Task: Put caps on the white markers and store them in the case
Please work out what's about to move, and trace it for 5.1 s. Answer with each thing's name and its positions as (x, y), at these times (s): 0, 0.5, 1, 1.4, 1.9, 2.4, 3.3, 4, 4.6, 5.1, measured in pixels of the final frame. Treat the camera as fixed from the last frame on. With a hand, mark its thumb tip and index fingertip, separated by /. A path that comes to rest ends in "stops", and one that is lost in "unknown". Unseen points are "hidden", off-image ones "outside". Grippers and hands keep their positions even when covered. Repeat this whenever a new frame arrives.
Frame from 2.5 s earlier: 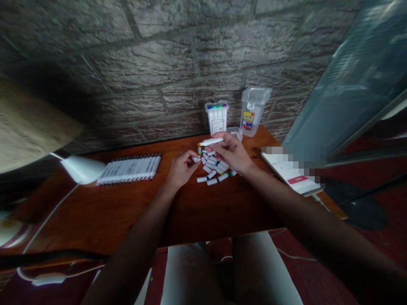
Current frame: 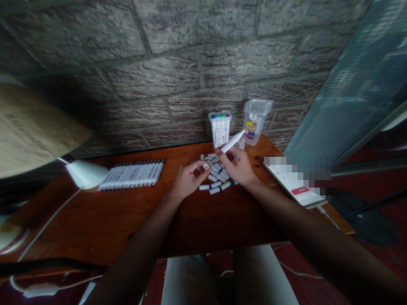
white marker with orange tip: (233, 141) (232, 144) (229, 143) (237, 138) (232, 145) (228, 147) (238, 144) (241, 141) (242, 142) (229, 153)
right hand: (216, 151)/(219, 159) (214, 153)/(216, 159) (212, 153)/(215, 159) (220, 147)/(223, 157) (215, 153)/(217, 159) (212, 157)/(212, 159) (219, 148)/(217, 150) (221, 144)/(218, 147) (221, 144)/(220, 150) (212, 159)/(211, 161)

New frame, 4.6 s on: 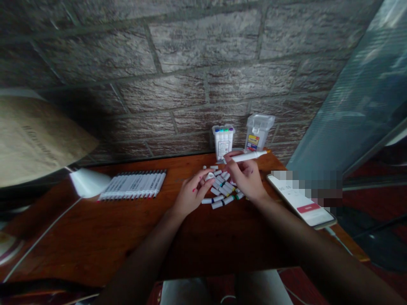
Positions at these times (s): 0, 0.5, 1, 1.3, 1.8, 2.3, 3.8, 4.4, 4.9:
white marker with orange tip: (246, 157) (233, 167) (244, 156) (244, 156) (242, 150) (221, 180) (242, 153) (236, 163) (248, 156)
white marker cap with orange end: (210, 175) (208, 177) (208, 175) (208, 176) (209, 177) (201, 173) (203, 174) (207, 175) (208, 174)
left hand: (212, 181)/(214, 172) (211, 180)/(213, 178) (210, 179)/(211, 179) (210, 179)/(212, 179) (212, 182)/(211, 179) (207, 176)/(203, 176) (209, 177)/(206, 174) (210, 179)/(211, 178) (210, 179)/(211, 178)
right hand: (225, 158)/(224, 163) (216, 173)/(215, 174) (228, 158)/(226, 161) (225, 160)/(223, 161) (227, 155)/(228, 168) (221, 173)/(210, 160) (223, 161)/(222, 164) (217, 169)/(215, 168) (230, 156)/(226, 152)

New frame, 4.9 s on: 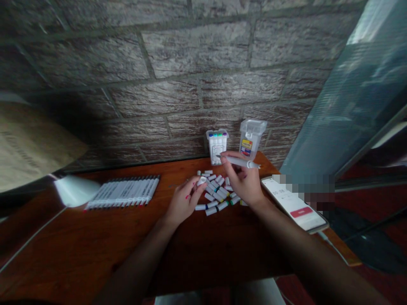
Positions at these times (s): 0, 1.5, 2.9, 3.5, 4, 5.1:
white marker with orange tip: (240, 162) (225, 173) (222, 174) (225, 169) (221, 172) (221, 173)
white marker cap with orange end: (202, 180) (204, 190) (205, 190) (205, 179) (202, 182) (202, 182)
left hand: (203, 185)/(205, 185) (213, 198)/(213, 201) (204, 196)/(219, 190) (205, 184)/(211, 187) (201, 182)/(204, 180) (202, 184)/(207, 183)
right hand: (222, 162)/(219, 158) (208, 186)/(204, 166) (207, 193)/(201, 170) (209, 180)/(206, 166) (205, 187)/(205, 167) (205, 184)/(204, 167)

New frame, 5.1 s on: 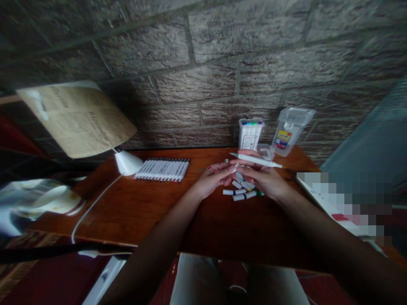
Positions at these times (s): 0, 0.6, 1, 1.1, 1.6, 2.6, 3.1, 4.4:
white marker with orange tip: (257, 161) (258, 160) (256, 161) (255, 162) (266, 149) (256, 157) (254, 159) (259, 151)
right hand: (239, 170)/(238, 153) (238, 167)/(241, 147) (237, 170)/(239, 154) (237, 170)/(238, 154) (255, 147)/(248, 154) (241, 159)/(240, 170) (238, 163)/(237, 166) (244, 157)/(242, 162)

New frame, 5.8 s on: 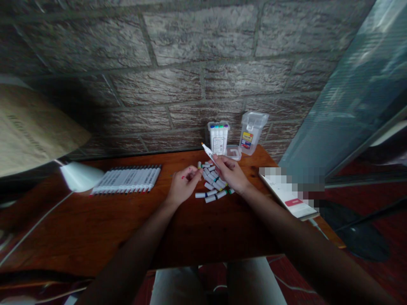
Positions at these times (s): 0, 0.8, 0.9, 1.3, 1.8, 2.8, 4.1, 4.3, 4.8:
white marker with orange tip: (214, 158) (212, 162) (213, 160) (212, 160) (211, 163) (204, 169) stops
left hand: (203, 171)/(200, 180) (204, 173)/(201, 183) (204, 173)/(201, 183) (204, 173)/(201, 183) (204, 173)/(201, 183) (201, 167)/(203, 171) (199, 168)/(204, 172) (201, 170)/(203, 178) (200, 169)/(203, 178)
right hand: (214, 156)/(208, 165) (212, 158)/(209, 169) (212, 157)/(207, 166) (214, 156)/(206, 168) (211, 159)/(205, 170) (204, 166)/(205, 177) (204, 167)/(202, 179) stops

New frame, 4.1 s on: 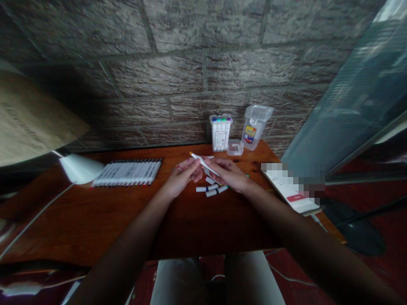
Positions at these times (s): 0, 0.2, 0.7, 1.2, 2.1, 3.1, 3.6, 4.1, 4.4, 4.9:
white marker with orange tip: (205, 164) (205, 163) (204, 163) (205, 164) (211, 157) (210, 158) (211, 160) (210, 159) (207, 161) (206, 166)
white marker cap with orange end: hidden hidden hidden hidden (197, 167) (182, 153) (173, 148) (176, 155) (185, 157) (186, 156)
left hand: (201, 160)/(206, 165) (202, 162)/(204, 171) (202, 161)/(204, 171) (204, 162)/(206, 170) (198, 171)/(200, 166) (181, 156)/(185, 153) (172, 147)/(177, 146) (176, 152)/(183, 147) (183, 156)/(185, 154) (184, 156)/(183, 154)
right hand: (205, 160)/(203, 172) (204, 160)/(204, 175) (205, 160)/(203, 174) (205, 159)/(211, 177) (210, 154)/(209, 167) (208, 155)/(208, 168) (208, 156)/(208, 168) (208, 156)/(208, 168) (205, 160)/(206, 170) (204, 166)/(204, 171)

